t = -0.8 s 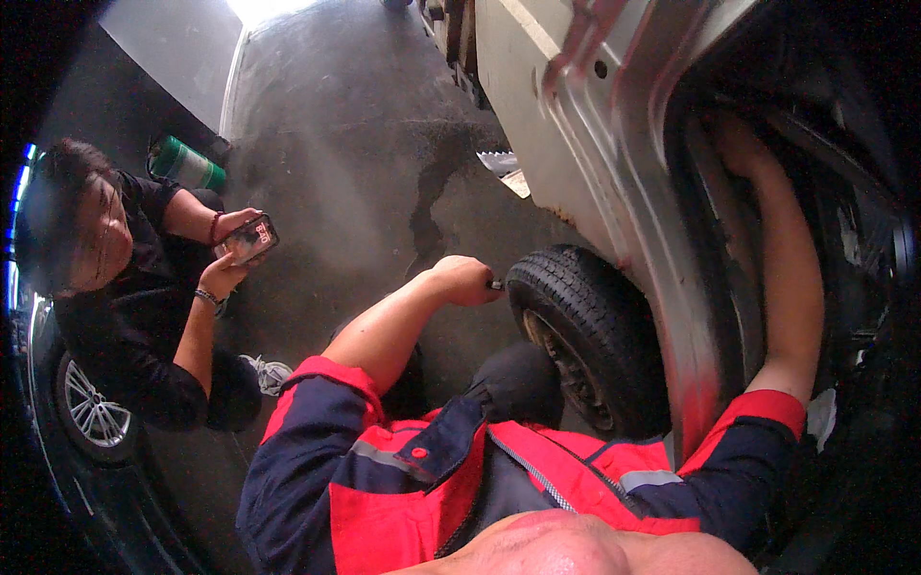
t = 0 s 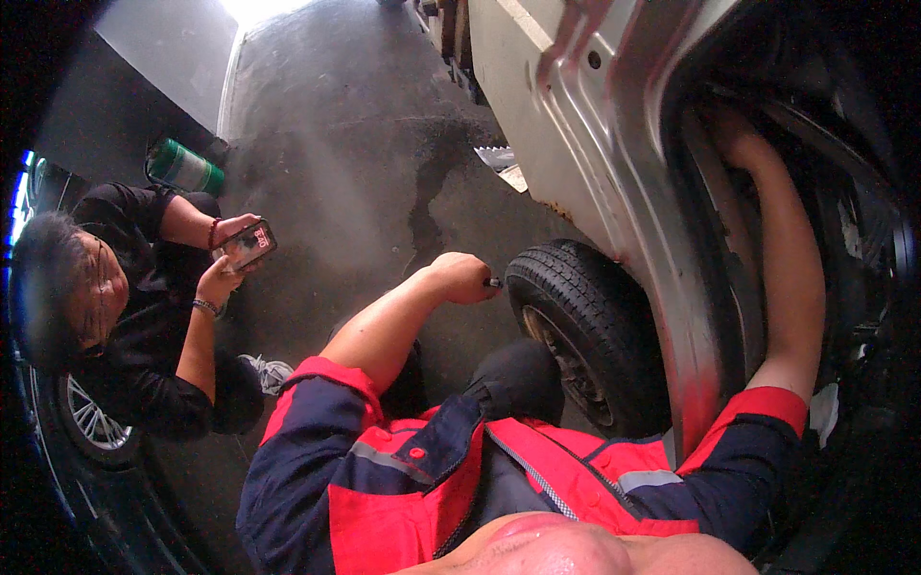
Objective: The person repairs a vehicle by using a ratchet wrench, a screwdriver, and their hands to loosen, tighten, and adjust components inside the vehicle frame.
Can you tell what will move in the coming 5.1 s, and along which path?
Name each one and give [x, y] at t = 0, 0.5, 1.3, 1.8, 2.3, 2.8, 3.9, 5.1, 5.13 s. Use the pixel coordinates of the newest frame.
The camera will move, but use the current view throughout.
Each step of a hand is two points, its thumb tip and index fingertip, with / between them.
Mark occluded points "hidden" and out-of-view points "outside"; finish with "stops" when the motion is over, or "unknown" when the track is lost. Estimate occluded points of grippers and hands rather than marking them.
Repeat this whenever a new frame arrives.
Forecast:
right hand: [715, 122]/[702, 106] [717, 123]/[705, 107] [716, 123]/[703, 109] [718, 119]/[705, 102] [713, 124]/[705, 110] [698, 125]/[687, 116] [698, 117]/[689, 98] stops

